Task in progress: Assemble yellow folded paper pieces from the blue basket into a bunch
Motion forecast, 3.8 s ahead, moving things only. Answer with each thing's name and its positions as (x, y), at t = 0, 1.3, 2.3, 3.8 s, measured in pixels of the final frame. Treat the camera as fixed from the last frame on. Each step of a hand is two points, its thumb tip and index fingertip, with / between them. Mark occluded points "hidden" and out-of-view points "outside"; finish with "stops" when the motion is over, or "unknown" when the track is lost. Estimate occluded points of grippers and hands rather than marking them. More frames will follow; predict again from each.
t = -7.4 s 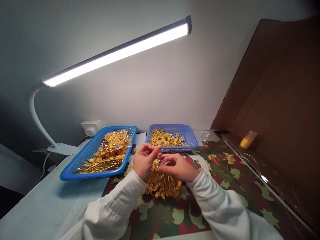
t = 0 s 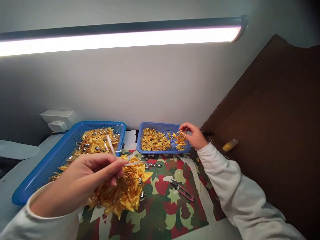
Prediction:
bunch of yellow folded paper pieces on a string: hidden (149, 187) (153, 180) (156, 192)
yellow folded paper piece: (182, 136) (162, 172) (163, 164) (169, 168)
right hand: (180, 132)/(180, 131) (163, 173)/(161, 171) (164, 163)/(162, 164) (172, 167)/(174, 159)

